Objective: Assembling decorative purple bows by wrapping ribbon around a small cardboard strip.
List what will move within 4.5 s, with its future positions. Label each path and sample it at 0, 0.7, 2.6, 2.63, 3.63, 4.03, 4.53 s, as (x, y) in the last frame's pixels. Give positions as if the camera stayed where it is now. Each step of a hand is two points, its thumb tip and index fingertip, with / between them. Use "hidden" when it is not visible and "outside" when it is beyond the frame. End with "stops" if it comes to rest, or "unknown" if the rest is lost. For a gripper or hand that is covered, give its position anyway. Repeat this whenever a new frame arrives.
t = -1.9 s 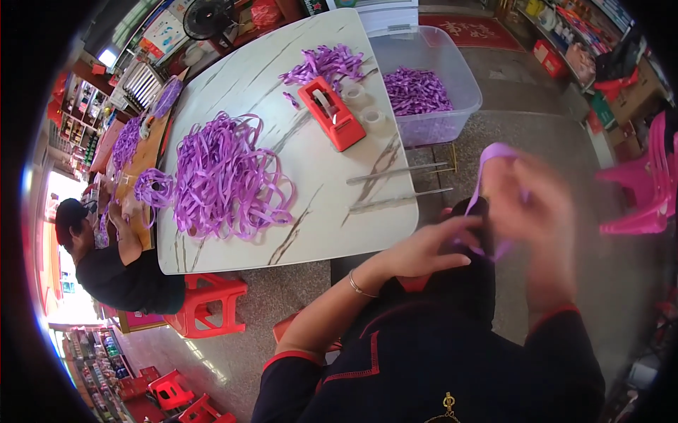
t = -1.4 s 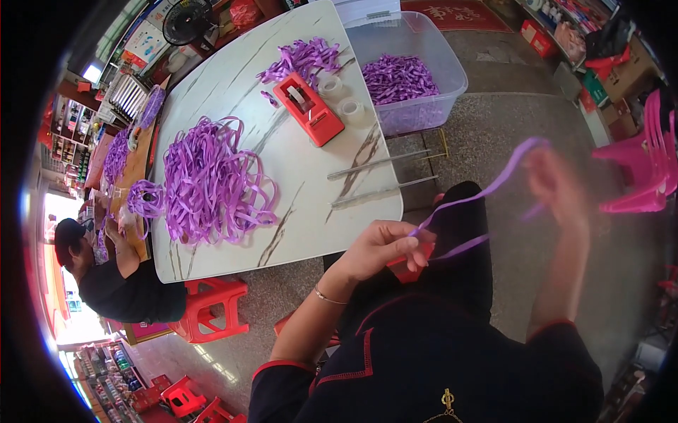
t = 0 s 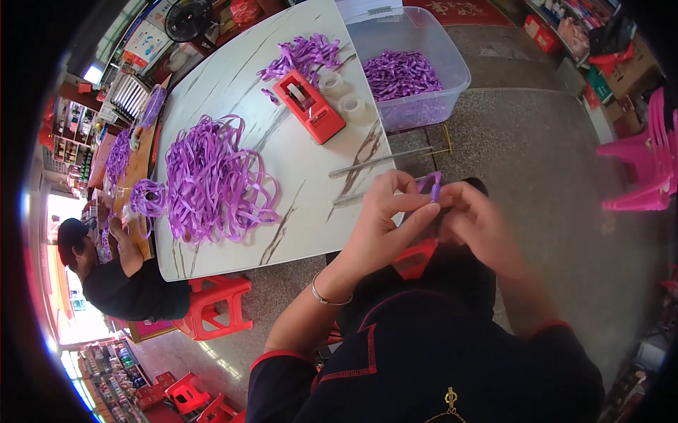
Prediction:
purple ribbon loop: (435, 188) (467, 178) (456, 229) (461, 239) (435, 213) (437, 231) (443, 161)
left hand: (431, 211)/(439, 200) (438, 181)/(454, 201) (415, 228)/(407, 231) (417, 228)/(408, 233) (400, 230)/(412, 225) (424, 218)/(418, 242) (393, 149)/(393, 140)
right hand: (445, 211)/(438, 203) (474, 248)/(473, 243) (446, 205)/(448, 206) (449, 206)/(450, 212) (448, 224)/(451, 239) (445, 233)/(451, 219) (444, 153)/(440, 156)

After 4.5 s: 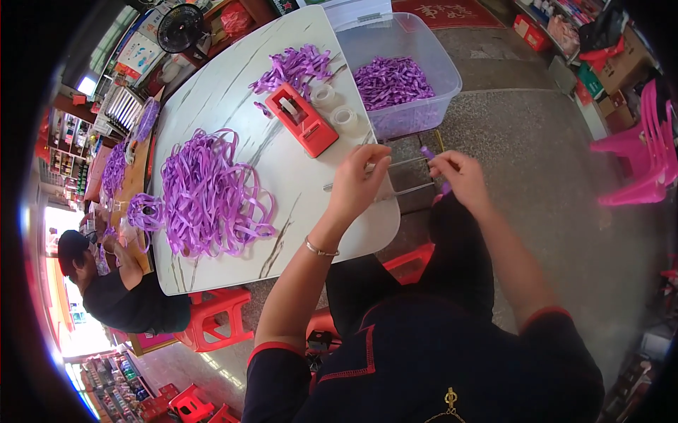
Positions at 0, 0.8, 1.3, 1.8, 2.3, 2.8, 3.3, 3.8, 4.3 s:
purple ribbon loop: (435, 169) (416, 182) (431, 236) (433, 243) (411, 137) (411, 170) (422, 212) (412, 181) (411, 181)
left hand: (386, 160)/(385, 152) (409, 160)/(398, 156) (403, 156)/(391, 152) (403, 153)/(390, 151) (403, 162)/(394, 160) (403, 155)/(398, 154) (402, 163)/(396, 161) stops
right hand: (437, 162)/(432, 165) (419, 199)/(416, 200) (456, 320)/(454, 315) (455, 332)/(452, 324) (421, 79)/(391, 92) (402, 132)/(400, 141) (447, 267)/(435, 265) (443, 177)/(424, 188) (414, 174)/(410, 179)

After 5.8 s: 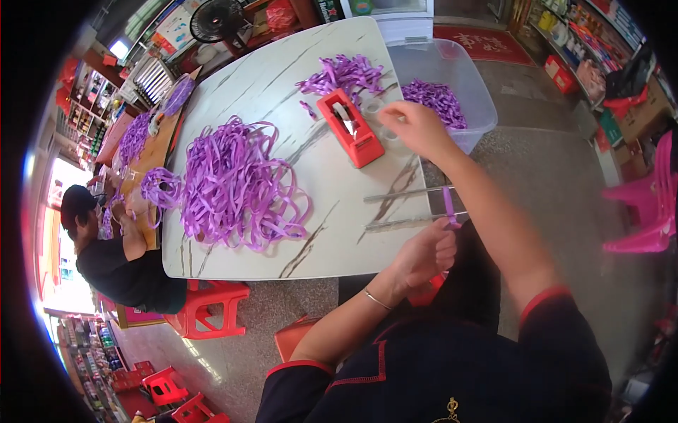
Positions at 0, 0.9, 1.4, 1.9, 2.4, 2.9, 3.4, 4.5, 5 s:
right hand: (378, 120)/(385, 117) (405, 148)/(412, 147) (449, 204)/(455, 198) (451, 205)/(461, 195) (463, 191)/(457, 198) (437, 204)/(427, 206) (442, 202)/(437, 206) (443, 206)/(434, 210) (450, 194)/(445, 208)

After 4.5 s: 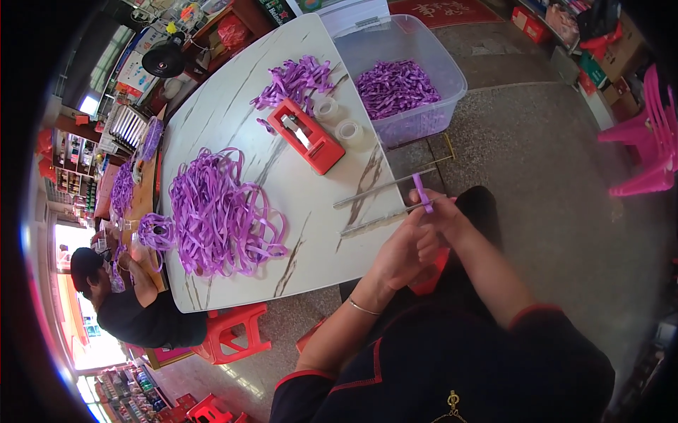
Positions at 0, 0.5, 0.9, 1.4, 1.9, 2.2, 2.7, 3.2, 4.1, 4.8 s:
purple ribbon loop: (422, 192) (422, 192) (422, 192) (423, 193) (424, 193) (430, 191) (468, 122) hidden hidden hidden
purple ribbon loop: hidden hidden hidden hidden hidden hidden (273, 249) (246, 251) (329, 207) (381, 155)
left hand: (427, 231)/(436, 205) (426, 230)/(431, 204) (427, 230)/(434, 205) (425, 229)/(431, 205) (421, 249)/(423, 228) (341, 250)/(340, 236) (275, 263)/(273, 254) (235, 228)/(234, 226) (285, 205)/(314, 197) (380, 104)/(394, 92)
right hand: (422, 191)/(413, 197) (427, 178)/(424, 193) (420, 194)/(437, 191) (422, 189)/(419, 192) (426, 175)/(411, 186) (427, 171)/(424, 183) (462, 129)/(476, 138) (285, 85)/(280, 75) (349, 180)/(331, 173) (429, 150)/(423, 101)

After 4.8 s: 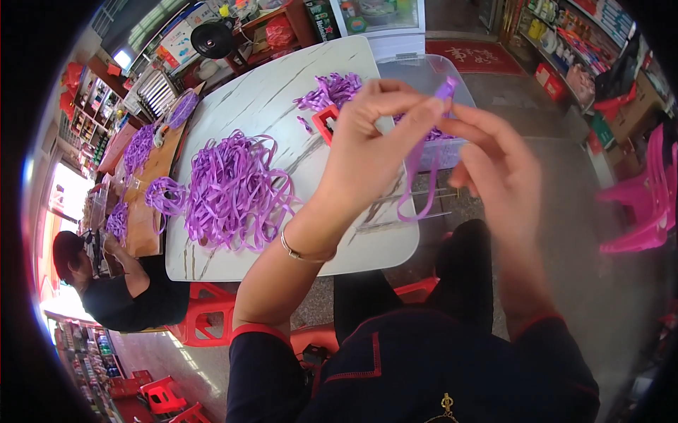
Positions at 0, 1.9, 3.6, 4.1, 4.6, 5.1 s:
purple ribbon loop: (428, 148) (425, 252) (428, 221) (433, 236) (445, 269) (444, 268)
left hand: (437, 115)/(444, 111) (408, 256)/(403, 265) (428, 188)/(420, 186) (430, 187)/(420, 186) (427, 186)/(420, 187) (429, 184)/(421, 181)
right hand: (460, 149)/(460, 121) (452, 250)/(444, 232) (430, 213)/(425, 213) (445, 284)/(440, 284) (455, 349)/(457, 344) (449, 348)/(449, 344)

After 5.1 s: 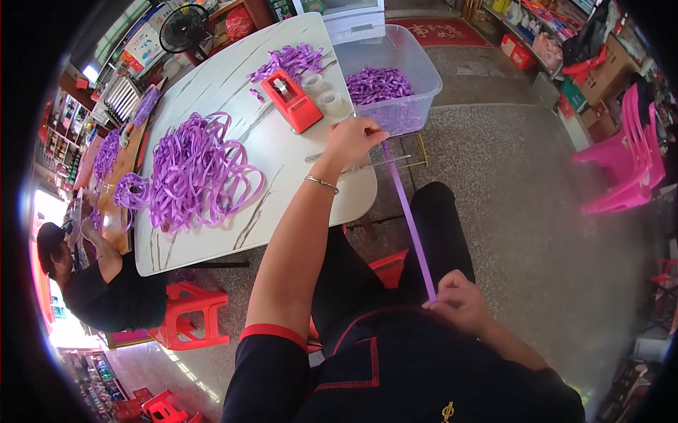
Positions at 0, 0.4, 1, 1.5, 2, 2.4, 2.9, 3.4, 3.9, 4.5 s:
purple ribbon loop: (410, 220) (407, 220) (402, 151) (372, 116) (394, 179) (395, 194) (401, 185) (384, 137) (387, 152) (388, 160)
left hand: (384, 136)/(376, 135) (384, 138)/(374, 136) (381, 144)/(376, 146) (373, 137)/(367, 138) (381, 146)/(381, 140) (383, 152)/(377, 144) (387, 159)/(378, 145) (374, 139)/(370, 133) (380, 140)/(376, 135) (387, 159)/(378, 147)
right hand: (429, 311)/(429, 307) (427, 313)/(424, 308) (423, 104)/(403, 101) (359, 60)/(352, 73) (391, 175)/(385, 181) (415, 240)/(409, 241) (425, 218)/(415, 222) (386, 99)/(373, 106) (382, 126)/(375, 135) (392, 174)/(392, 177)

